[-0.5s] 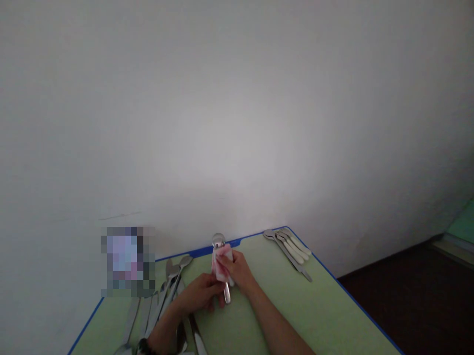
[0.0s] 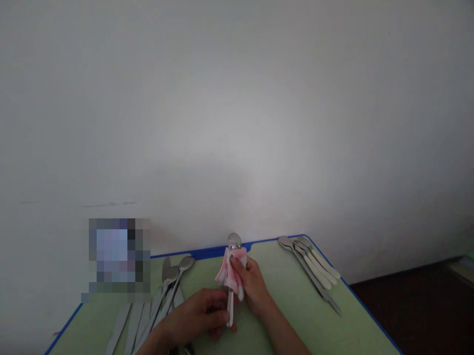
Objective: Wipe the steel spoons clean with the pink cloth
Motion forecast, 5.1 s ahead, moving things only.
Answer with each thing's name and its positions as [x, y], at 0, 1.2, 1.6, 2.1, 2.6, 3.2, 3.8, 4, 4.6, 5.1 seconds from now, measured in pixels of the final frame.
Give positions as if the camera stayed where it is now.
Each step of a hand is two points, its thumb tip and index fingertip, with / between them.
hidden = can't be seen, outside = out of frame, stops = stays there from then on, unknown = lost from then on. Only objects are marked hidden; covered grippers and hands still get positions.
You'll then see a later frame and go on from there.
round steel spoon: [232, 279] [232, 271] [232, 268] [232, 264] [233, 259] [231, 259] [232, 254] stops
left hand: [234, 316]/[240, 313] [229, 327]/[229, 315] [231, 315]/[222, 316] [230, 300]/[225, 308] [227, 279]/[224, 294] [227, 280]/[221, 302] [221, 270]/[213, 296] [221, 270]/[218, 296] [222, 269]/[219, 290] [224, 278]/[219, 266]

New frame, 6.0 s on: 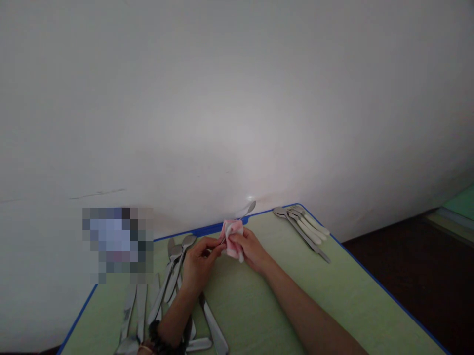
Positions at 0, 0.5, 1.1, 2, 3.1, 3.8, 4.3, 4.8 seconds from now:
right hand: [229, 235]/[227, 235] [226, 236]/[225, 235] [228, 234]/[227, 236] [239, 223]/[239, 225] [235, 235]/[231, 234] stops

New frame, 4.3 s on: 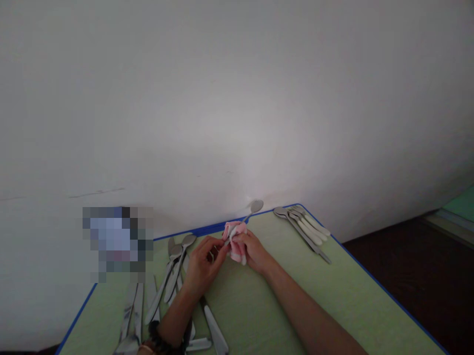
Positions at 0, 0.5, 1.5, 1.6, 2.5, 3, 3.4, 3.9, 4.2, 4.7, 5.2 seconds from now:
round steel spoon: [239, 227] [239, 227] [239, 226] [239, 227] [239, 226] [235, 230] [233, 231] [232, 232] [234, 233] stops
left hand: [226, 246]/[227, 248] [226, 247]/[226, 247] [222, 244]/[226, 247] [222, 244]/[226, 248] [226, 246]/[224, 246] [222, 246]/[221, 260] [227, 251]/[226, 261] [227, 252]/[229, 260] [228, 250]/[231, 262] [230, 251]/[232, 258] [228, 251]/[232, 255]
right hand: [234, 239]/[229, 235] [234, 238]/[228, 234] [234, 238]/[230, 234] [234, 238]/[229, 234] [232, 240]/[227, 235] [230, 233]/[227, 235] [228, 235]/[230, 243] [227, 232]/[229, 244] [230, 229]/[232, 240] [234, 234]/[228, 237] [232, 229]/[230, 234]

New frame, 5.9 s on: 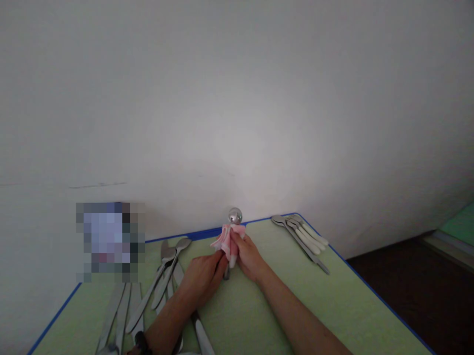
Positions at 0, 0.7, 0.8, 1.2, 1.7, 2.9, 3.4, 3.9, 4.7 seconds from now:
pink cloth: [230, 242] [240, 233] [242, 233] [244, 236] [239, 240] [232, 237] [239, 235] [236, 238] [233, 238]
round steel spoon: [230, 246] [230, 238] [229, 237] [232, 248] [231, 254] [228, 251] [233, 252] [228, 253] [224, 253]
left hand: [225, 257]/[225, 265] [221, 251]/[225, 249] [220, 250]/[226, 241] [228, 258]/[237, 244] [233, 268]/[233, 277] [236, 272]/[224, 288] [238, 270]/[224, 287] [233, 267]/[215, 281] [231, 262]/[215, 285]
right hand: [231, 228]/[225, 232] [252, 218]/[244, 220] [254, 217]/[245, 219] [255, 217]/[242, 221] [237, 225]/[232, 225] [232, 229]/[232, 226] [240, 222]/[240, 225] [235, 229]/[233, 225] [235, 231]/[230, 227]

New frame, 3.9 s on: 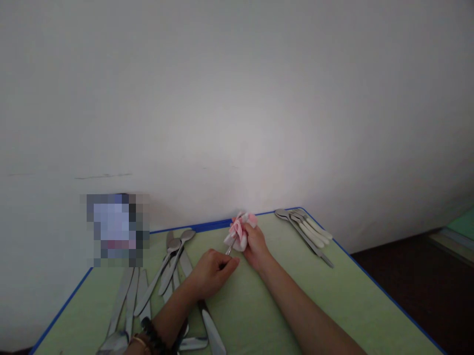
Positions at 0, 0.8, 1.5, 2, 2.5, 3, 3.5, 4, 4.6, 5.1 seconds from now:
pink cloth: [239, 231] [236, 231] [236, 231] [234, 233] [229, 255] stops
round steel spoon: [232, 245] [227, 245] [221, 235] [218, 233] [227, 237] [234, 233] [304, 228] [306, 233] [305, 229] [304, 228]
left hand: [237, 258]/[219, 271] [235, 253]/[219, 275] [228, 245]/[212, 267] [227, 247]/[212, 269] [229, 252]/[227, 265] [231, 248]/[230, 233] [235, 252]/[235, 251] [234, 253]/[234, 258] stops
right hand: [238, 222]/[237, 218] [238, 224]/[233, 220] [239, 218]/[236, 218] [239, 222]/[238, 218] [227, 224]/[228, 236] [238, 219]/[236, 230] [287, 212]/[284, 215] [302, 219]/[291, 221] [303, 217]/[294, 210] unknown

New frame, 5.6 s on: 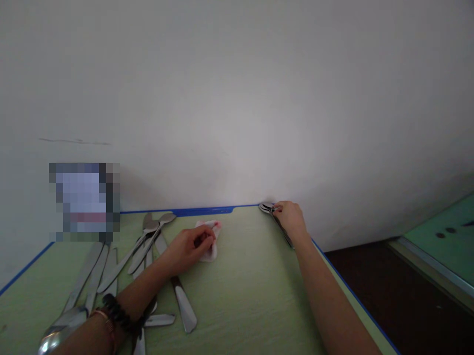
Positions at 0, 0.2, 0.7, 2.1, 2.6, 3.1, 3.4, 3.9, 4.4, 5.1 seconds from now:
round steel spoon: [147, 320] [147, 320] [147, 320] [147, 320] [147, 320] [111, 319] [151, 290] [179, 268] [179, 270] [197, 237]
steel table knife: [177, 285] [177, 285] [177, 285] [177, 285] [177, 285] [177, 285] [181, 279] [187, 271] [173, 287] [173, 287]
bunch of steel knives: [93, 276] [93, 276] [93, 276] [93, 276] [93, 276] [93, 276] [93, 276] [95, 325] [99, 321] [108, 319]
left hand: [214, 238]/[213, 245] [214, 238]/[213, 245] [213, 238]/[212, 245] [146, 244]/[134, 250] [137, 251]/[129, 256] [135, 256]/[135, 253] [137, 257]/[133, 254] [108, 269]/[117, 247] [123, 269]/[144, 240] [140, 286]/[166, 224]
right hand: [276, 212]/[272, 207] [274, 212]/[271, 208] [275, 212]/[270, 208] [204, 231]/[201, 223] [204, 231]/[200, 222] [140, 328]/[150, 310] [182, 299]/[188, 300] [201, 277]/[206, 281] [193, 281]/[203, 296] [194, 250]/[202, 254]

